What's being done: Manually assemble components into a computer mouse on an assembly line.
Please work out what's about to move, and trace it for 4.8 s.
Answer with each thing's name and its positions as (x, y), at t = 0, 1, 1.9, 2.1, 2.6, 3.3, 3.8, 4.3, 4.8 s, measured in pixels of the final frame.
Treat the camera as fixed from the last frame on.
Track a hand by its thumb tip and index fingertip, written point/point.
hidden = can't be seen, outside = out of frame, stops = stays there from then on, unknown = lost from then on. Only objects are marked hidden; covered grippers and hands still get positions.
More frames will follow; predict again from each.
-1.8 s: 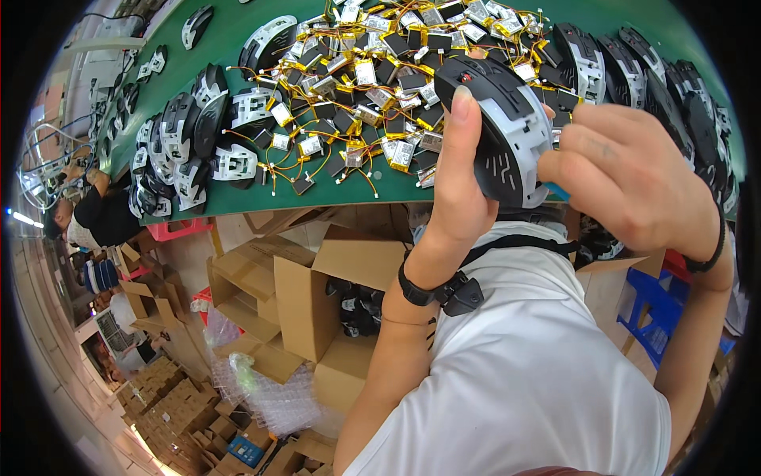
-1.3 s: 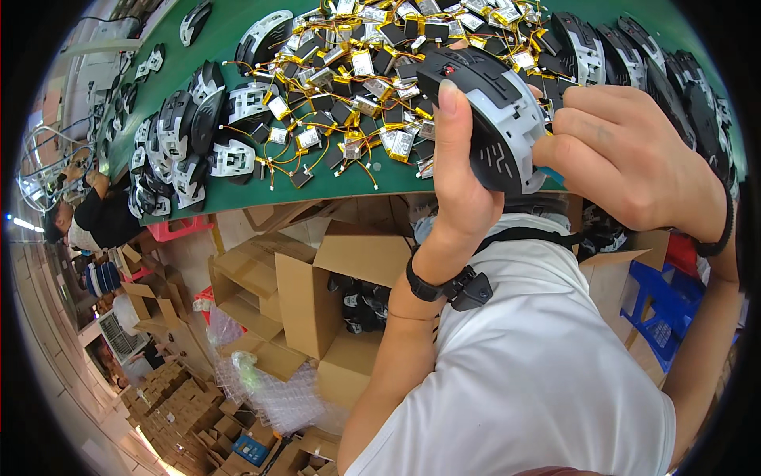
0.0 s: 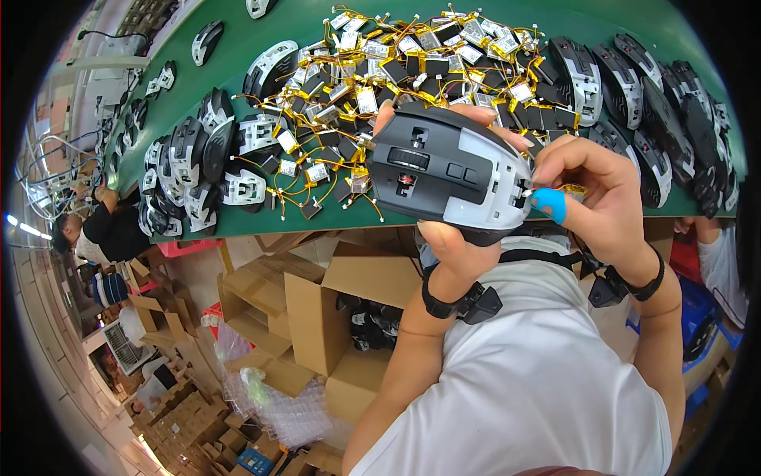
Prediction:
black and silver computer mouse: (449, 170) (508, 258) (487, 149) (488, 148) (483, 138) (457, 144) (461, 164) (459, 180) (471, 182)
small battery with wire lead: (571, 190) (562, 202) hidden hidden hidden (527, 188) hidden hidden hidden
left hand: (391, 241)/(389, 105) (531, 309)/(547, 201) (411, 105)/(501, 86) (405, 107)/(499, 79) (417, 98)/(503, 88) (410, 162)/(448, 53) (465, 252)/(454, 57) (474, 311)/(461, 78) (491, 305)/(473, 86)
right hand: (542, 197)/(539, 176) (574, 188)/(558, 204) (566, 190)/(555, 178) (570, 188)/(554, 168) (579, 180)/(551, 166) (558, 179)/(539, 149) (536, 205)/(503, 196) (529, 221)/(500, 204) (529, 216)/(494, 194)

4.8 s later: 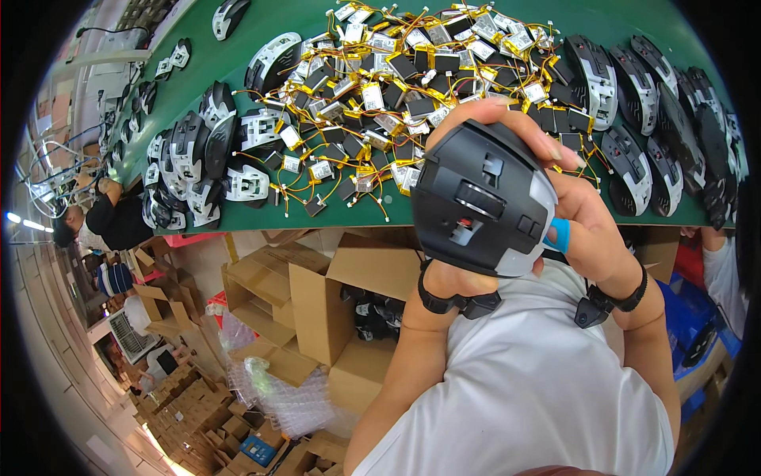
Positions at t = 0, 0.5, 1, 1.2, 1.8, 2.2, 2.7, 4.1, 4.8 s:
black and silver computer mouse: (482, 199) (473, 188) (470, 199) (468, 204) (478, 218) (454, 176) (461, 150) (498, 134) (451, 163)
small battery with wire lead: hidden hidden hidden hidden hidden (528, 236) (589, 155) (548, 177) (532, 169)
left hand: (495, 327)/(487, 89) (491, 283)/(480, 76) (476, 334)/(475, 94) (473, 342)/(475, 101) (487, 344)/(485, 116) (435, 245)/(454, 78) (374, 184)/(453, 62) (441, 109)/(514, 71) (387, 229)/(418, 81)
right hand: (539, 226)/(504, 200) (544, 228)/(509, 204) (537, 230)/(499, 203) (537, 234)/(497, 206) (534, 233)/(496, 214) (542, 217)/(497, 213) (589, 173)/(579, 119) (554, 189)/(566, 173) (544, 195)/(543, 163)

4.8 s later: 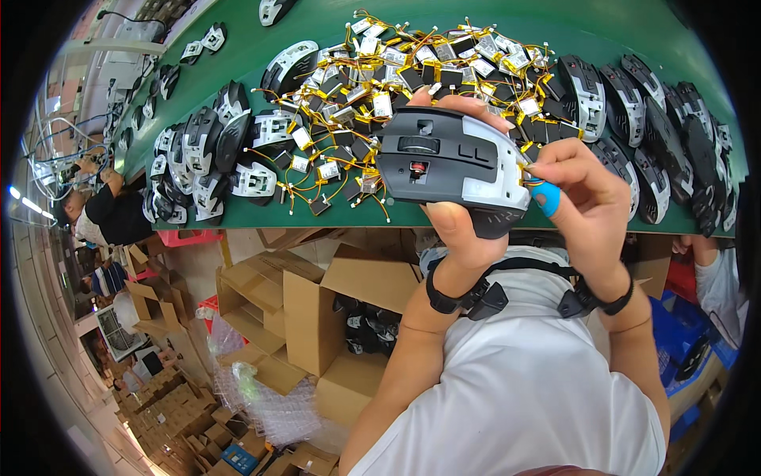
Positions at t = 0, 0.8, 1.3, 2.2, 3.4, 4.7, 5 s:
black and silver computer mouse: (454, 164) (472, 140) (449, 73) (599, 17) stops
small battery with wire lead: (524, 174) (517, 158) (497, 99) hidden hidden (590, 13) (590, 13)
left hand: (400, 209)/(430, 92) (405, 130)/(469, 86) (369, 36)/(462, 26) (605, 25)/(596, 18) (581, 162)/(581, 154) (552, 68)/(556, 55) outside
right hand: (535, 196)/(534, 168) (542, 210)/(524, 173) (643, 156)/(616, 192) (647, 180)/(629, 181) (598, 161)/(605, 161) (623, 162)/(607, 129) (627, 160)/(602, 143)

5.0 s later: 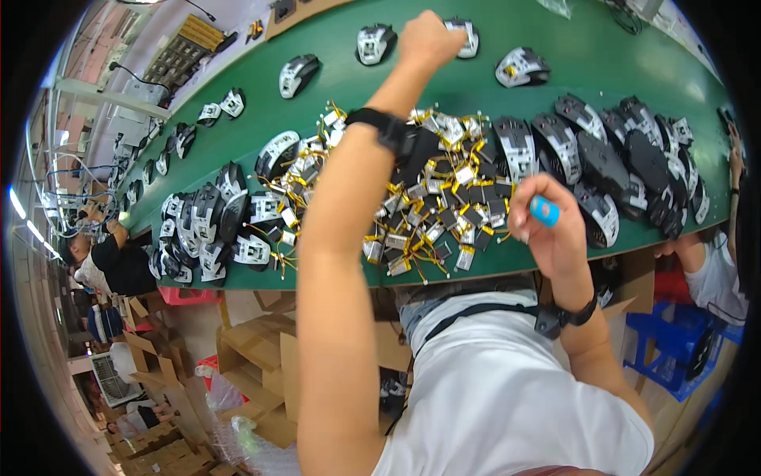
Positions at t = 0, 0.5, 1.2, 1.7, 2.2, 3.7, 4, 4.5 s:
black and silver computer mouse: (465, 38) (453, 26) (276, 249) (374, 243) (376, 250) (417, 243) (408, 233) (377, 218)
small battery with wire lead: hidden hidden hidden (457, 155) (428, 219) (459, 228) (468, 230) (446, 257)
left hand: (460, 34)/(434, 27) (470, 42)/(430, 25) (264, 333)/(265, 181) (361, 254)/(390, 205) (363, 258)/(416, 198) (425, 263)/(425, 217) (414, 251)/(414, 212) (371, 247)/(376, 191)
right hand: (541, 203)/(518, 194) (523, 243)/(517, 241) (485, 177)/(482, 162) (465, 152)/(459, 140) (465, 250)/(447, 211) (476, 225)/(483, 205) (477, 220)/(480, 203) (471, 232)/(474, 218)

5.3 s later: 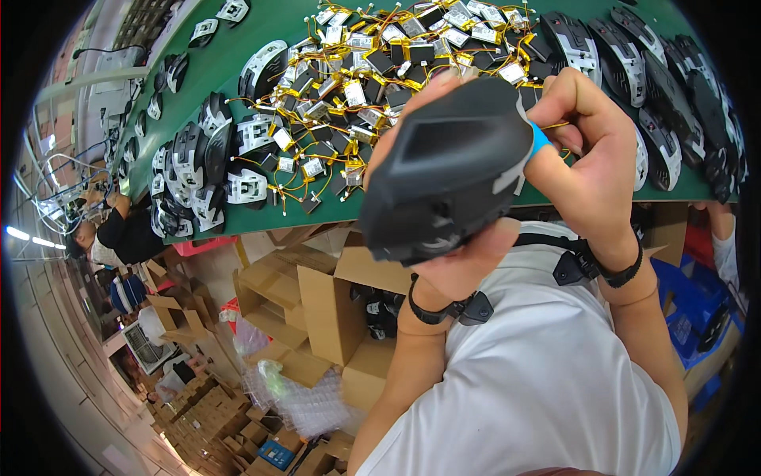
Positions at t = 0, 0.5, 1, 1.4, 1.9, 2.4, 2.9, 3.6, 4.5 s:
black and silver computer mouse: (449, 169) (442, 169) (410, 145) (413, 141) (426, 145) (410, 128) (422, 98) (427, 92) (444, 129)
small battery with wire lead: (518, 182) (516, 185) (509, 180) (509, 180) (513, 181) (508, 180) (595, 117) (514, 106) (502, 166)
left hand: (515, 214)/(420, 104) (493, 221)/(399, 101) (441, 205)/(367, 80) (449, 203)/(380, 74) (454, 226)/(393, 70) (431, 173)/(383, 71) (399, 112)/(413, 59) (376, 106)/(425, 53) (347, 117)/(435, 65)
right hand: (522, 138)/(538, 124) (512, 138)/(524, 134) (504, 127)/(504, 108) (511, 135)/(494, 108) (521, 148)/(506, 121) (507, 149)/(483, 112) (594, 141)/(581, 103) (523, 125)/(518, 84) (524, 178)/(509, 164)

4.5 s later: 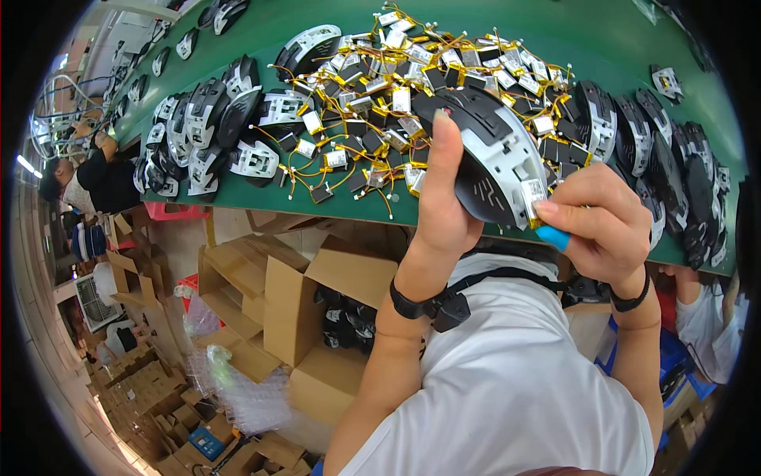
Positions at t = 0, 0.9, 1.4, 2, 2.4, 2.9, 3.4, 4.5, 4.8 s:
black and silver computer mouse: (487, 155) (497, 157) (471, 150) (467, 156) (452, 158) (488, 132) (495, 135) (651, 40) hidden
small battery with wire lead: (534, 199) (532, 182) (520, 171) (519, 175) (523, 167) (534, 146) (537, 156) hidden hidden
left hand: (412, 117)/(489, 97) (438, 106)/(505, 98) (383, 144)/(456, 80) (396, 148)/(456, 88) (409, 195)/(402, 83) (417, 93)/(499, 92) (426, 95)/(509, 88) (497, 157)/(492, 99) (426, 171)/(426, 132)
right hand: (546, 213)/(545, 198) (576, 194)/(568, 182) (567, 188)/(577, 171) (551, 179)/(555, 173) (533, 202)/(533, 176) (553, 208)/(555, 192) (578, 212)/(583, 158) (648, 38)/(655, 30) outside

